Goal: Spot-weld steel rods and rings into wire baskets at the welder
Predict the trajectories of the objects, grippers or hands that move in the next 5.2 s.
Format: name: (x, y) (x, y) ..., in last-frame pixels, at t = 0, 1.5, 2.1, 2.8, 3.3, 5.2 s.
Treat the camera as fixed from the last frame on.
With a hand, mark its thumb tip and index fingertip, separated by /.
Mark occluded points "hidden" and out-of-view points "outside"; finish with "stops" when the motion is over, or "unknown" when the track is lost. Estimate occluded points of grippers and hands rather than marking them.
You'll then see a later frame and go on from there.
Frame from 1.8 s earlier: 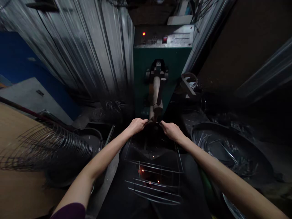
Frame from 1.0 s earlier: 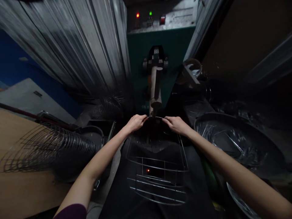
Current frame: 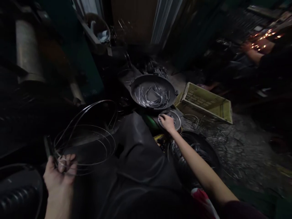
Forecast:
round wire basket: (85, 143) (60, 136) (60, 136) (63, 134) (73, 139) (70, 139)
left hand: (51, 158)/(56, 161) (31, 146)/(48, 139) (23, 143)/(44, 136) (20, 138)/(35, 132) (90, 161)/(92, 157) (46, 148)/(58, 146)
right hand: (157, 117)/(156, 116) (72, 118)/(82, 116) (71, 116)/(78, 113) (73, 122)/(82, 121) (75, 129)/(83, 132) (160, 122)/(164, 125)

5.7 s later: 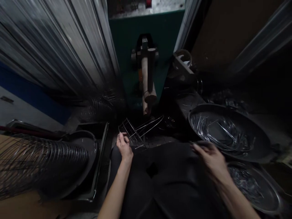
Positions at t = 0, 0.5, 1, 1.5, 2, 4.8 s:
short steel wire piece: (192, 144) (153, 122) (150, 119) (150, 118) hidden hidden
left hand: (121, 132)/(126, 135) (119, 131)/(124, 133) (119, 127)/(124, 130) (119, 124)/(124, 126) (119, 121)/(123, 123) (5, 155)/(35, 153)
right hand: (195, 145)/(198, 143) (153, 122)/(155, 123) (150, 121)/(153, 122) (149, 118)/(153, 119) (159, 120)/(161, 121) (149, 159)/(156, 129)

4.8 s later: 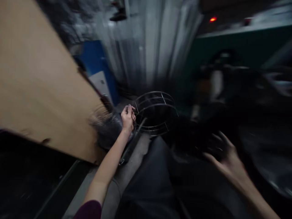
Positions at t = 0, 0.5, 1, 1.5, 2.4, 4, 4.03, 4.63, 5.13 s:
round wire basket: (155, 113) (201, 163) (194, 163) (212, 160) (198, 162) (203, 129) (203, 129) (200, 128) (201, 132)
curved steel rod: hidden hidden hidden hidden (202, 145) (196, 128) (196, 128) (200, 125) (202, 128)
left hand: (130, 103)/(133, 109) (188, 154)/(188, 143) (185, 155)/(186, 146) (211, 153)/(208, 136) (194, 164)/(194, 141) (196, 127)/(193, 109) (196, 127)/(193, 109) (197, 125)/(196, 112) (173, 139)/(168, 129)
right hand: (202, 148)/(218, 129) (234, 183)/(233, 164) outside outside (201, 141)/(204, 141) (207, 110)/(209, 112) (207, 110)/(209, 112) (209, 106)/(208, 110) outside

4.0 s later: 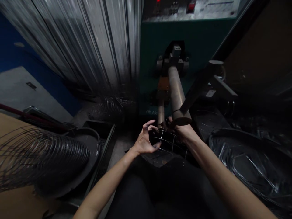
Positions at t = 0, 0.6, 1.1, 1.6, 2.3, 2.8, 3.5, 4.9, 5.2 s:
round wire basket: (167, 146) (164, 145) (165, 148) (165, 148) (168, 149) (167, 148) (161, 148) (173, 193) (179, 217)
curved steel rod: hidden hidden hidden (256, 186) (193, 128) (179, 133) (169, 135) hidden hidden
left hand: (160, 144)/(153, 122) (161, 141)/(157, 125) (137, 165)/(131, 151) (259, 213)/(259, 204) (156, 145)/(156, 121) (155, 142)/(150, 121) (151, 140)/(143, 120) (165, 200)/(179, 196) outside
right hand: (167, 119)/(170, 120) (169, 115)/(168, 117) (249, 182)/(243, 175) (266, 148)/(264, 153) (190, 125)/(189, 121) (181, 121)/(179, 119) (171, 117)/(173, 121) (202, 145)/(204, 152) (196, 177)/(194, 176)

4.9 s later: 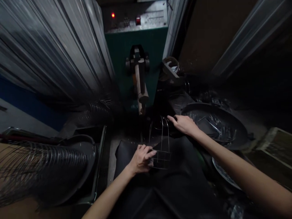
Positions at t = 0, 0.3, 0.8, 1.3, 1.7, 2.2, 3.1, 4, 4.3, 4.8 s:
round wire basket: (158, 156) (161, 165) (154, 163) (158, 157) (156, 159) (153, 157) (153, 148) (147, 128) (146, 125) (147, 123)
left hand: (152, 160)/(158, 152) (155, 177)/(157, 158) (162, 136)/(165, 135) (158, 122)/(162, 125) (158, 120)/(162, 123) (145, 182)/(152, 170) (149, 158)/(149, 144) (142, 129)/(137, 118) (141, 125)/(137, 114) (140, 122)/(136, 110)
right hand: (166, 116)/(171, 121) (164, 135)/(164, 136) (153, 124)/(150, 123) unknown

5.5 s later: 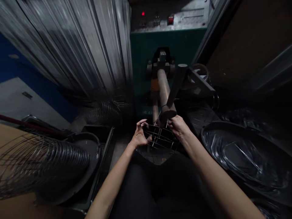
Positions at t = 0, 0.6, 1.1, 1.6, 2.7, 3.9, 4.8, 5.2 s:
round wire basket: (161, 137) (158, 136) (160, 138) (160, 139) (180, 158) outside (169, 218) (167, 208)
left hand: (150, 136)/(145, 121) (148, 133)/(142, 118) (150, 134)/(143, 119) (149, 135)/(145, 123) (164, 153)/(165, 147) (153, 171)/(161, 160) (153, 136)/(153, 134) (153, 130)/(153, 129)
right hand: (164, 114)/(169, 116) (159, 114)/(164, 115) (160, 110)/(167, 111) (161, 112)/(166, 112) (165, 154)/(164, 155) (192, 184)/(181, 168) (179, 141)/(166, 132) (173, 133)/(165, 127)

